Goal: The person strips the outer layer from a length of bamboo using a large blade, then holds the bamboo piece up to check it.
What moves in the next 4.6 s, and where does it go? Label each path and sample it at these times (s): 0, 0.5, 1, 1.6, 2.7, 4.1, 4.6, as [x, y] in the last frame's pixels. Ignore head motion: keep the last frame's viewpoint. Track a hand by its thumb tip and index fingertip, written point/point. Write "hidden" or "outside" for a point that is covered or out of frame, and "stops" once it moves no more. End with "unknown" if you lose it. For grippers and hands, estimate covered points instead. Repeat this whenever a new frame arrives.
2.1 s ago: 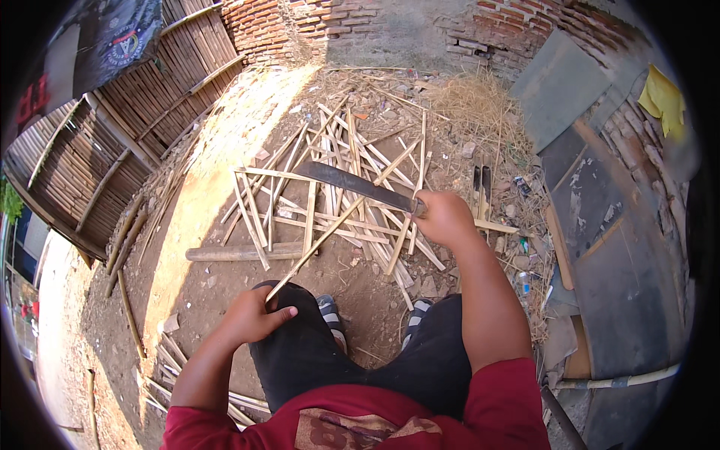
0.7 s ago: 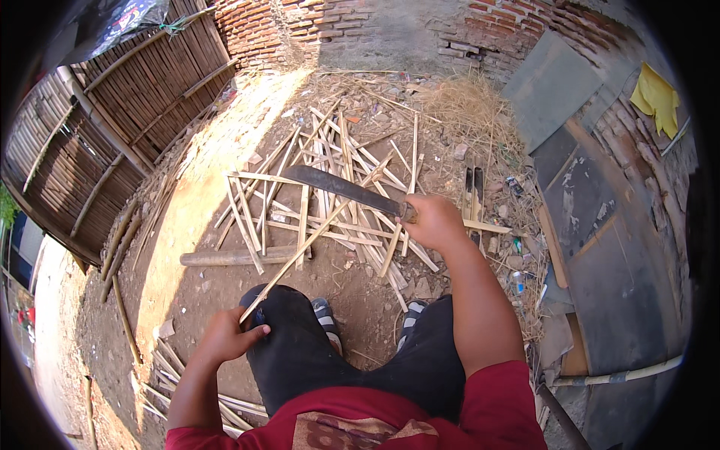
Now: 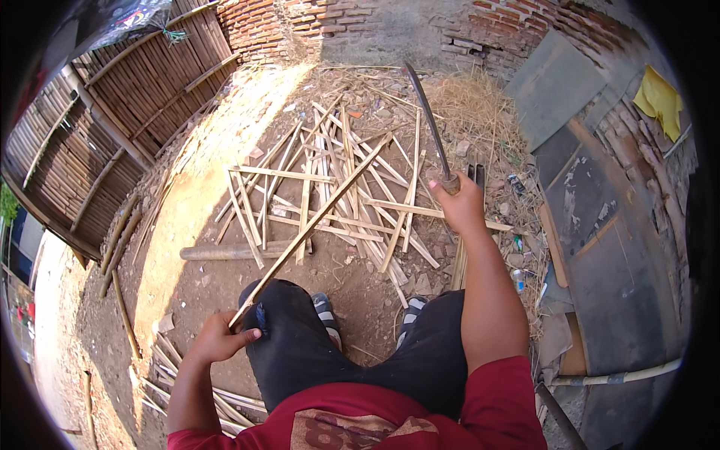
machete with dark blade: [432, 126] [378, 167] [376, 158] [443, 122] [371, 208] [340, 248] [335, 248]
long bamboo strip with a dark patch: [309, 228] [310, 245] [296, 249] [309, 256] [231, 203] [255, 210] [248, 210]
left hand: [260, 334]/[240, 336] [260, 352]/[237, 349] [235, 320]/[234, 343] [232, 294]/[220, 292] [158, 174]/[176, 178] [233, 176]/[245, 188] [227, 181]/[238, 188]
right hand: [429, 186]/[442, 179] [421, 208]/[425, 192] [402, 204]/[411, 198] [394, 168]/[404, 172] [355, 211]/[355, 220] [341, 284]/[352, 280] [339, 287]/[349, 283]

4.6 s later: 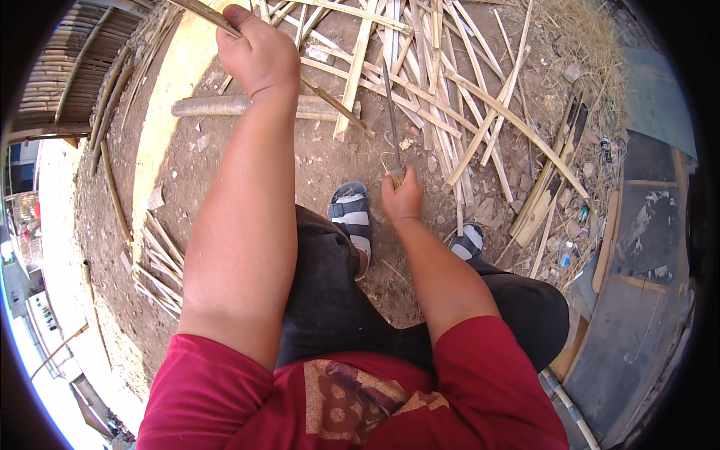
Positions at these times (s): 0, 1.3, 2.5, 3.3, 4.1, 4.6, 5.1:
machete with dark blade: [394, 126] [385, 160] [394, 116] [382, 166] [352, 161] [433, 117] [375, 149]
long bamboo strip with a dark patch: [270, 61] [250, 58] [250, 58] [248, 56] [200, 68] [198, 70] [189, 73]
left hand: [230, 8]/[253, 20] [213, 21]/[234, 31] [212, 21]/[238, 31] [215, 25]/[242, 34] [120, 42]/[173, 49] [120, 44]/[171, 51] [104, 57]/[152, 60]
right hand: [386, 183]/[400, 178] [387, 198]/[398, 190] [387, 172]/[402, 162] [386, 200]/[397, 192] [374, 206]/[385, 189] [405, 167]/[419, 161] [384, 193]/[394, 185]

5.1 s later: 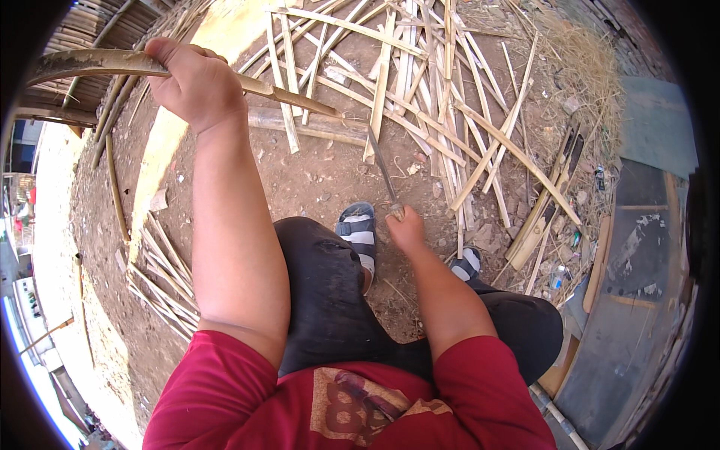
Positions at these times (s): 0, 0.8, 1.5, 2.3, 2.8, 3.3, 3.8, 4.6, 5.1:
machete with dark blade: [384, 172] [363, 144] [369, 146] [388, 84] [356, 160] [355, 160] [353, 163] [358, 153] [370, 94]
long bamboo strip with a dark patch: [234, 80] [252, 76] [260, 75] [265, 81] [270, 80] [259, 81] [251, 83] [259, 79] [253, 80]
left hand: [149, 44]/[197, 59] [175, 31]/[218, 51] [190, 27]/[226, 46] [188, 16]/[237, 46] [197, 11]/[240, 36] [176, 26]/[205, 38] [167, 33]/[174, 44] [174, 34]/[203, 40] [171, 31]/[200, 39]
right hand: [390, 215]/[399, 207] [364, 184]/[376, 179] [368, 186]/[378, 182] [373, 147]/[382, 138] [357, 201]/[369, 191] [359, 198]/[371, 193] [359, 202]/[371, 193] [362, 188]/[374, 178] [361, 166]/[375, 155]

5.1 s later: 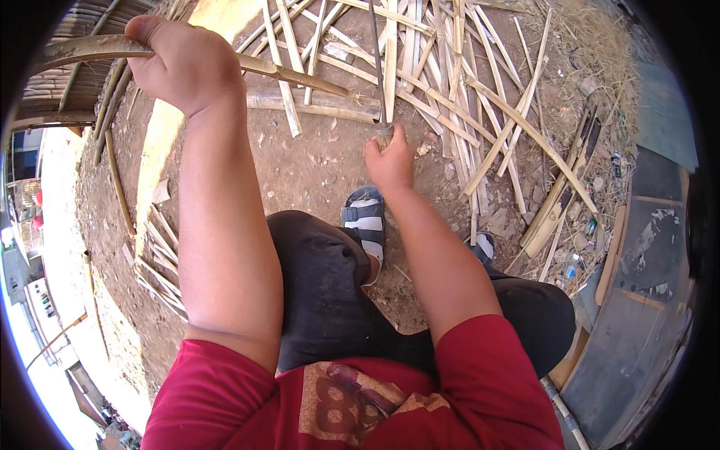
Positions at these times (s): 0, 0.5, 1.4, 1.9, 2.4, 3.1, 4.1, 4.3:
machete with dark blade: [378, 70] [381, 63] [360, 129] [355, 131] [359, 133] [364, 132] [424, 80] [469, 63]
long bamboo strip with a dark patch: [236, 62] [239, 57] [239, 62] [232, 64] [234, 64] [239, 62] [247, 59] [304, 46]
left hand: [134, 23]/[173, 25] [133, 20]/[175, 22] [139, 15]/[180, 22] [135, 15]/[179, 24] [136, 23]/[179, 28] [141, 23]/[177, 26] [122, 27]/[165, 40] outside/[215, 14]
right hand: [369, 148]/[384, 135] [370, 144]/[385, 129] [368, 173]/[379, 164] [364, 171]/[376, 161] [368, 171]/[378, 159] [374, 173]/[385, 163] [404, 142]/[412, 136] [446, 129]/[451, 123]

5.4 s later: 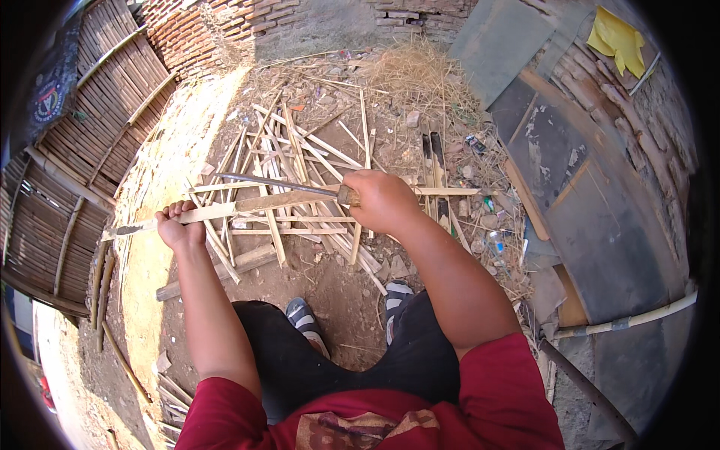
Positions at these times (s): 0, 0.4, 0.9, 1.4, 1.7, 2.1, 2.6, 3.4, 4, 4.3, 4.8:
machete with dark blade: [290, 186] [306, 153] [298, 153] [311, 163] [320, 155] [314, 186] [343, 157] [334, 143] [370, 142] [307, 192] [421, 131]
long bamboo strip with a dark patch: [242, 207] [273, 187] [279, 193] [249, 210] [248, 217] [255, 221] [263, 217] [262, 221] [260, 228] [256, 222] [277, 238]
left hand: [157, 215]/[169, 214] [168, 199]/[152, 225] [270, 205]/[258, 196] [239, 232]/[227, 238] [243, 239]/[232, 242] [244, 241]/[238, 239] [255, 236]/[249, 236] [253, 239]/[248, 240] [252, 243]/[245, 243] [247, 240]/[242, 239] [287, 243]/[272, 246]
right hand: [357, 207]/[349, 186] [380, 181]/[376, 166] [378, 178]/[373, 157] [373, 199]/[378, 179] [382, 184]/[395, 169] [378, 206]/[384, 188] [397, 192]/[398, 169] [384, 192]/[385, 174] [401, 176]/[410, 164] [367, 199]/[368, 182] [435, 194]/[448, 180]

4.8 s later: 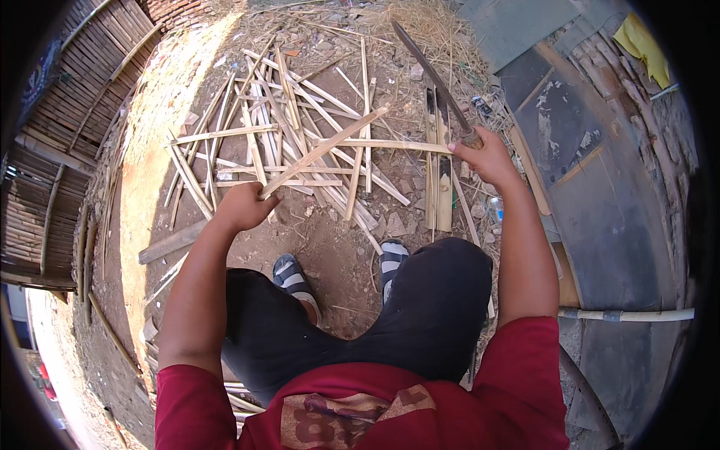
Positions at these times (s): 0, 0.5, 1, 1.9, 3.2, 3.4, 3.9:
machete with dark blade: [436, 82] [465, 181] [475, 242] [431, 221] [427, 214] [440, 214] [428, 223]
long bamboo strip with a dark patch: [264, 192] [311, 206] [321, 197] [331, 170] [331, 158] [337, 163] [339, 157]
wide split bamboo piece with blackened end: [439, 163] [439, 163] [472, 145] [459, 154] stops
left hand: [276, 199]/[258, 202] [341, 210]/[330, 201] [363, 201]/[348, 194] [387, 192]/[370, 187] [391, 188]/[373, 183] [398, 192]/[382, 188] [399, 190]/[382, 184]
right hand: [448, 152]/[460, 139] [441, 298]/[444, 294] [463, 278]/[472, 276] [434, 244]/[442, 245] [434, 235]/[438, 248] [446, 241]/[444, 255] [429, 245]/[436, 250]

